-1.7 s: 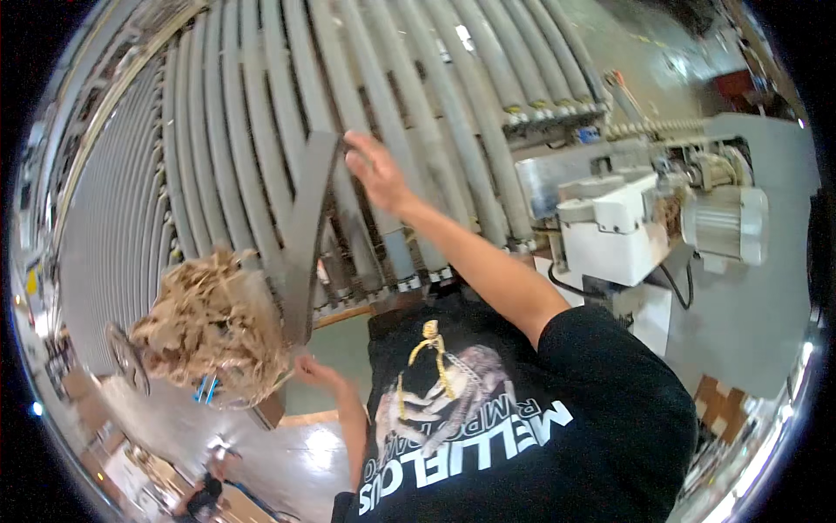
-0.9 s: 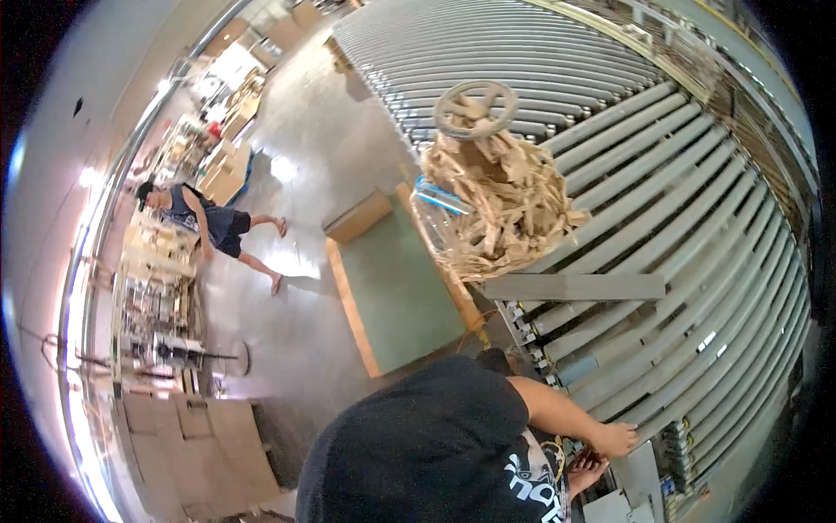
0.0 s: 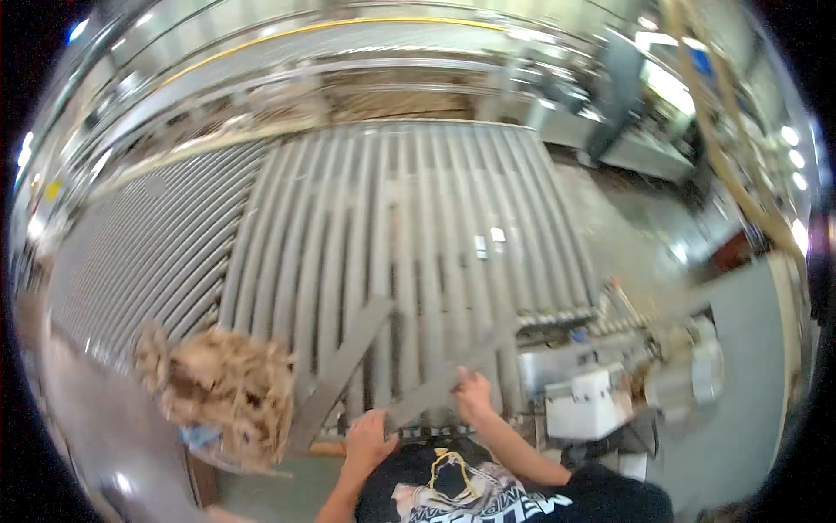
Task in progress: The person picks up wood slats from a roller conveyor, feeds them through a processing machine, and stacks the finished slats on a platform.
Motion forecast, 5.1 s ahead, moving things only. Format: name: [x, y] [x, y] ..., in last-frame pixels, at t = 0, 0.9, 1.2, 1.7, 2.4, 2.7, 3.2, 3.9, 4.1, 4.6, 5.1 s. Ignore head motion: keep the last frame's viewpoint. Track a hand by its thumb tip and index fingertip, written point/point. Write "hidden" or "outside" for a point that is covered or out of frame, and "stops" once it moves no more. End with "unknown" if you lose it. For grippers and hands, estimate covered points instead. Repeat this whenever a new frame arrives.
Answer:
gray wood slat stack: [340, 373] [340, 373] [355, 353] [358, 352] [361, 338] [372, 331] [379, 286] hidden hidden hidden hidden
gray wood slat: [441, 383] [393, 363] [373, 356] [374, 355] hidden hidden hidden hidden hidden hidden hidden
left hand: [400, 434]/[390, 409] [365, 409]/[358, 400] [361, 383]/[350, 384] [361, 382]/[352, 379] [354, 378]/[329, 348] [365, 373]/[339, 351] [351, 358]/[323, 337] [348, 347]/[322, 321] [361, 343]/[338, 315] [385, 340]/[364, 310] [382, 346]/[362, 317]
right hand: [463, 371]/[463, 372] [506, 367]/[492, 374] [554, 378]/[558, 374] [573, 391]/[586, 373] [563, 385]/[580, 367] [568, 381]/[581, 368] [558, 384]/[571, 362] [543, 378]/[556, 353] [539, 372]/[552, 348] stops

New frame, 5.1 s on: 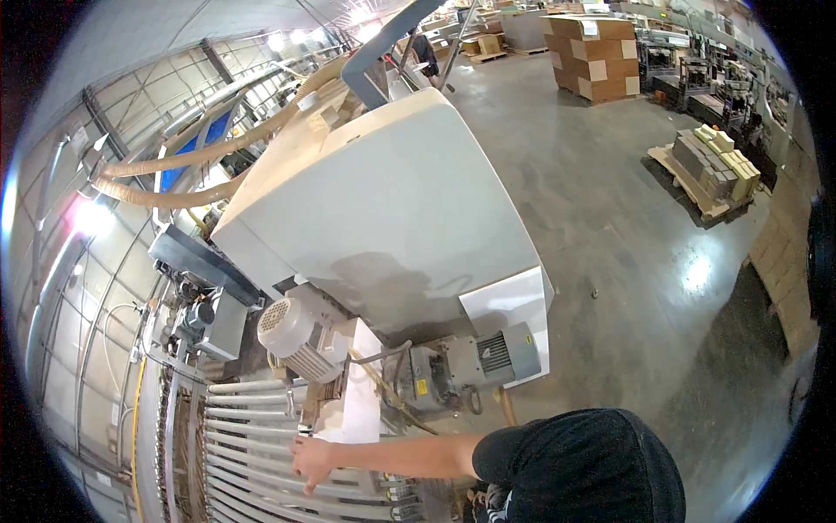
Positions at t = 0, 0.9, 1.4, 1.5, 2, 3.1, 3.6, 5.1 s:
left hand: outside outside outside outside outside outside outside [389, 520]/outside
right hand: [311, 495]/[304, 475] [318, 487]/[307, 466] [323, 471]/[316, 452] [320, 474]/[312, 456] [320, 469]/[314, 447] stops

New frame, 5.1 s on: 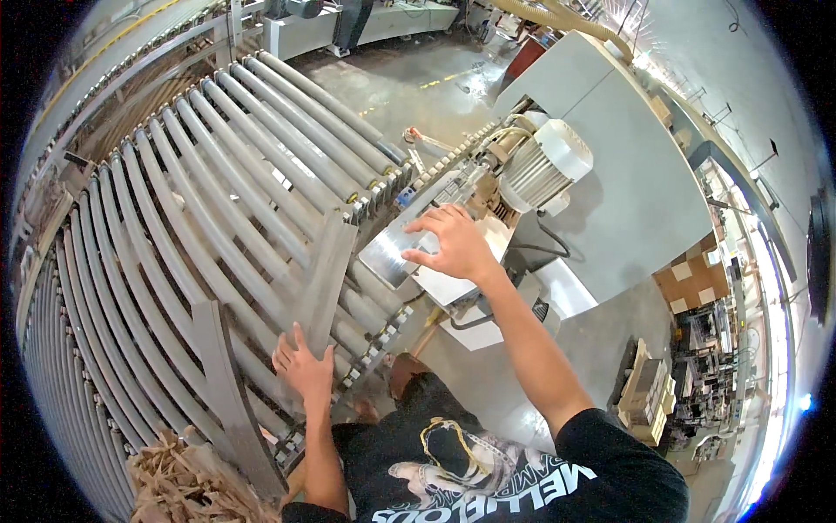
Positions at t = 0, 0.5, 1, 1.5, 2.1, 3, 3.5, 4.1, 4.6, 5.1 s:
gray wood slat: [317, 281] [316, 278] [305, 278] [304, 277] [293, 282] [240, 376] hidden hidden hidden hidden
gray wood slat: [330, 290] [331, 287] [312, 278] [323, 280] [296, 282] [243, 375] hidden hidden hidden hidden
gray wood slat: hidden hidden hidden hidden hidden [387, 283] [387, 283] [391, 280] [316, 317] [252, 362]
left hand: [330, 350]/[295, 326] [325, 346]/[304, 326] [292, 328]/[284, 314] [312, 328]/[291, 304] [296, 307]/[279, 294] [261, 405]/[243, 414] [279, 366]/[238, 361] [380, 305]/[364, 285] [309, 382]/[300, 376] [276, 433]/[266, 434]
right hand: [406, 257]/[415, 234] [407, 260]/[415, 234] [405, 263]/[412, 234] [405, 264]/[412, 235] [400, 265]/[407, 237] [413, 266]/[416, 231] [406, 264]/[411, 227] [396, 267]/[402, 233] [394, 272]/[401, 237] [408, 266]/[412, 229]

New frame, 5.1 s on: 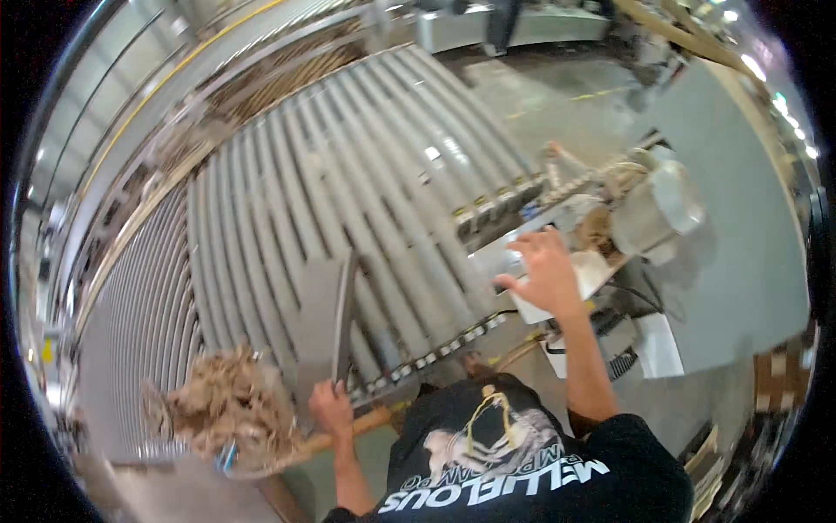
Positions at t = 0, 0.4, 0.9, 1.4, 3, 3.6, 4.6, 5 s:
gray wood slat stack: [317, 324] [317, 324] [313, 338] [305, 338] outside outside [294, 511] [294, 522]
gray wood slat: [344, 320] [337, 337] [337, 330] hidden hidden hidden hidden hidden
left hand: [340, 386]/[332, 384] [342, 397]/[333, 398] [339, 376]/[295, 363] [345, 367]/[298, 347] outside outside [309, 515]/[310, 508] [304, 513]/[302, 508]
right hand: [502, 278]/[514, 246] [502, 280]/[510, 249] [503, 278]/[510, 248] [396, 341]/[373, 302] outside outside [283, 477]/[289, 471] [273, 466]/[285, 459]

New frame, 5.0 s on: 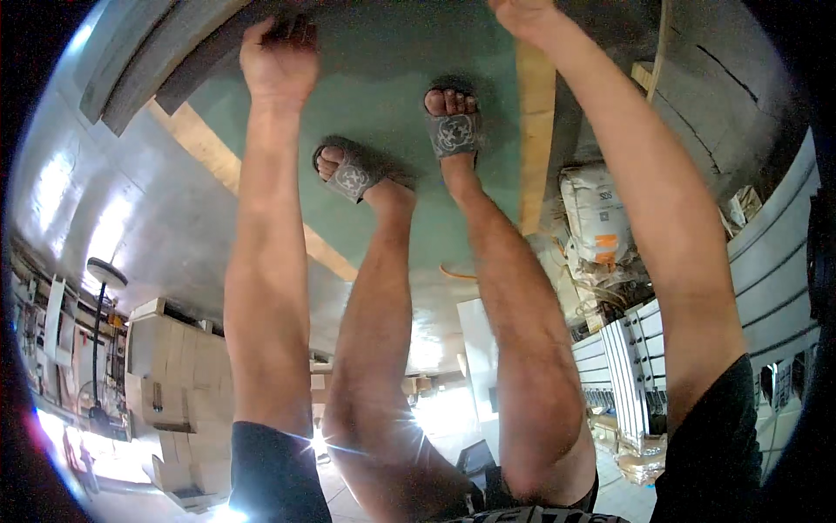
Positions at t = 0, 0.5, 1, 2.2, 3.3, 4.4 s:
gray wood slat stack: [229, 42] [212, 54] [190, 88] outside stops
left hand: [262, 20]/outside [235, 74]/[249, 48] [159, 99]/[177, 74] [205, 255]/[212, 246] unknown
right hand: outside outside outside [518, 58]/[522, 52] [460, 415]/[461, 404] outside

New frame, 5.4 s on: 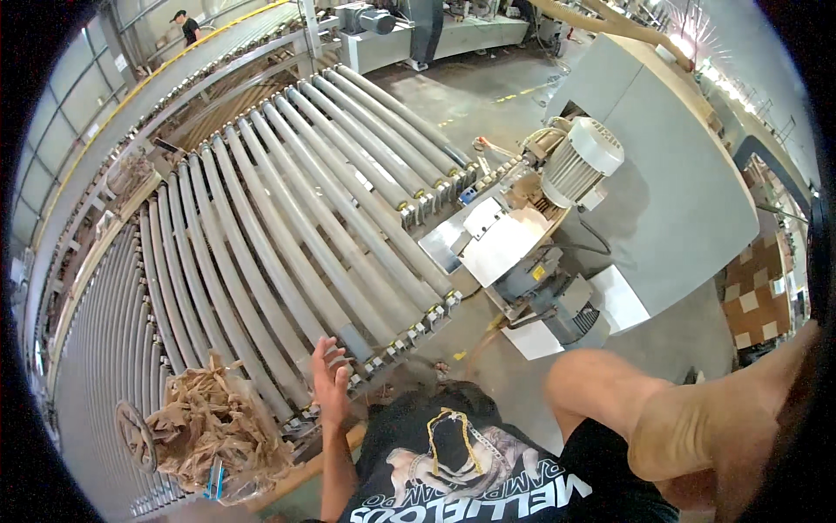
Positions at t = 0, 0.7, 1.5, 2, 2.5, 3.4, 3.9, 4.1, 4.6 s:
gray wood slat: hidden [439, 279] [439, 279] [439, 279] [430, 273] [369, 317] [365, 338] [356, 344] [355, 319]
left hand: [344, 365]/[323, 337] [366, 386]/[331, 362] [360, 390]/[326, 368] [375, 350]/[346, 329] [426, 294]/[403, 269] [350, 363]/[335, 346] [359, 379]/[334, 368] [352, 395]/[326, 384] [326, 399]/[300, 390]

